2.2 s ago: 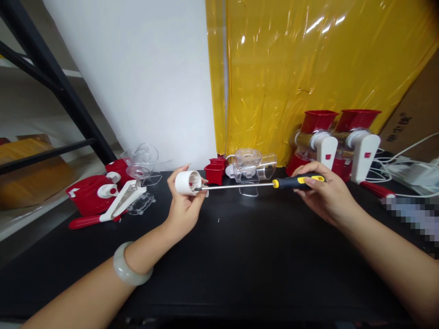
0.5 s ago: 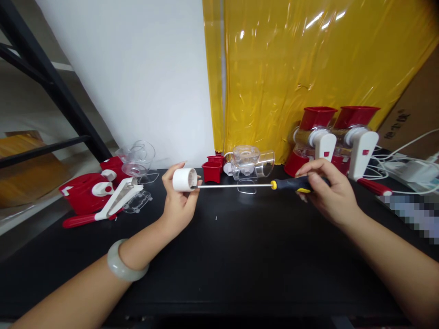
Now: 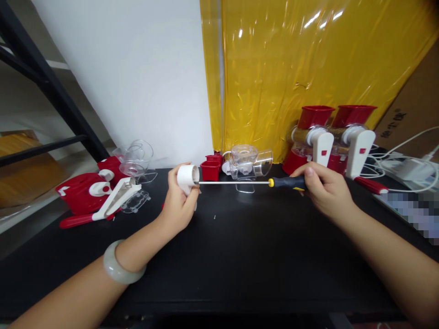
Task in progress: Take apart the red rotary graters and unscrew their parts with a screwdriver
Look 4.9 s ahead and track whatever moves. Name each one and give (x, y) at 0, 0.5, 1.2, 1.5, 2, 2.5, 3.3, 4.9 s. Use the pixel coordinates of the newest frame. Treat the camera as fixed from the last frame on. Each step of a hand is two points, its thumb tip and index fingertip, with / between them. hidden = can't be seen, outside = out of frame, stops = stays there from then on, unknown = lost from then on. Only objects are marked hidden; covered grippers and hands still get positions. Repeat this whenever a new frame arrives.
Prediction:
black and yellow screwdriver: (271, 183) (264, 187) (264, 184) (263, 191) (266, 191) (263, 187) (268, 187) (276, 192)
white crank handle with red grip: (185, 186) (186, 207) (187, 208) (182, 209) (188, 205) (185, 205) (189, 213) (183, 182)
left hand: (197, 187)/(187, 166) (200, 194)/(198, 185) (199, 196)/(199, 187) (201, 197)/(202, 189) (198, 194)/(198, 186) (197, 195)/(197, 188) (204, 201)/(203, 194) (198, 185)/(186, 162)
right hand: (302, 170)/(293, 181) (291, 187)/(290, 186) (290, 172)/(291, 184) (292, 194)/(290, 193) (278, 177)/(291, 196) (279, 177)/(285, 188) (286, 174)/(288, 183) (302, 194)/(310, 190)

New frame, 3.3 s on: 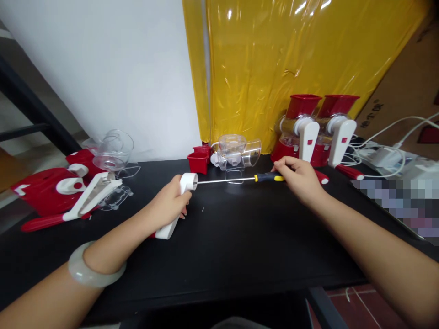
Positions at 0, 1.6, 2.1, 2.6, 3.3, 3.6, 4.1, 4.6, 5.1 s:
black and yellow screwdriver: (256, 178) (264, 182) (261, 176) (258, 173) (257, 169) (254, 174) (255, 177) (253, 170) (255, 174)
white crank handle with red grip: (176, 207) (166, 175) hidden hidden (172, 185) (170, 188) (172, 195) (173, 203) (173, 197)
left hand: (192, 195)/(190, 188) (183, 177)/(169, 153) unknown
right hand: (274, 164)/(276, 174) (289, 183)/(296, 179) (288, 161)/(282, 174) (288, 154)/(275, 164) (284, 160)/(282, 159) (275, 157)/(270, 172) (287, 152)/(274, 168) (276, 168)/(282, 160) (281, 154)/(275, 171)

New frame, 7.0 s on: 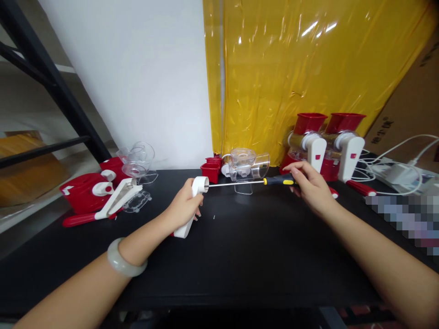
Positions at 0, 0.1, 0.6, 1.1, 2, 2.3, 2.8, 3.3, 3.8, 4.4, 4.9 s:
right hand: (290, 170)/(287, 172) (292, 176)/(293, 165) (290, 179)/(292, 169) (290, 179)/(294, 168) (292, 170)/(283, 175) (289, 181)/(292, 166) (288, 181)/(287, 169) (283, 177)/(289, 167) (292, 168)/(283, 175) (288, 177)/(288, 173) (283, 182)/(286, 171)

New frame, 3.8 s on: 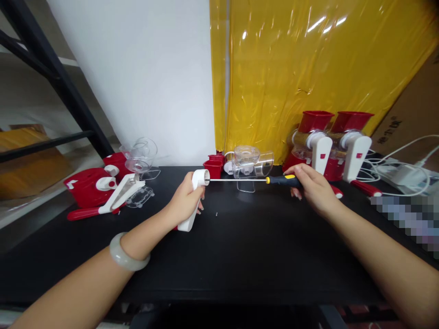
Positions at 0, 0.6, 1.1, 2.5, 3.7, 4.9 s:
right hand: (297, 166)/(287, 173) (293, 175)/(293, 171) (287, 180)/(291, 169) (287, 178)/(290, 165) (289, 176)/(284, 172) (290, 177)/(293, 164)

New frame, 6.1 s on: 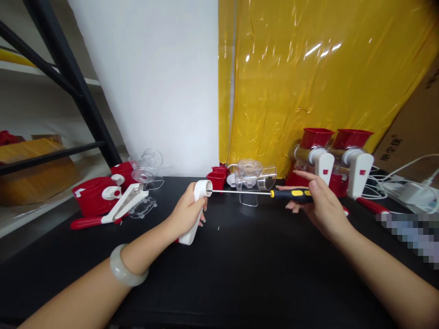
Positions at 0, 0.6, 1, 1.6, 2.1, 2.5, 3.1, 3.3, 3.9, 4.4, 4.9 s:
right hand: (306, 181)/(295, 175) (304, 187)/(294, 188) (294, 192)/(293, 190) (291, 196)/(292, 190) (293, 190)/(285, 192) (295, 192)/(290, 180) (293, 195)/(296, 184) (298, 192)/(298, 175) (309, 186)/(297, 181) (303, 186)/(291, 185) (293, 190)/(287, 192)

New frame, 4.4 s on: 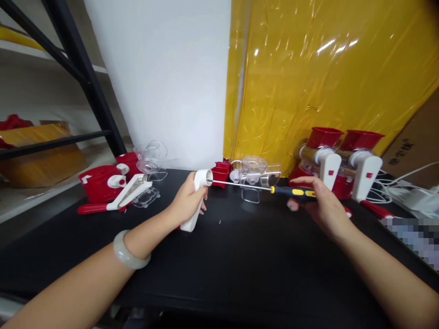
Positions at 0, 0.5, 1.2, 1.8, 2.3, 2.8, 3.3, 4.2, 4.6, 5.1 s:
black and yellow screwdriver: (272, 189) (272, 191) (279, 189) stops
right hand: (309, 185)/(296, 183) (298, 188)/(291, 190) (303, 187)/(300, 185) stops

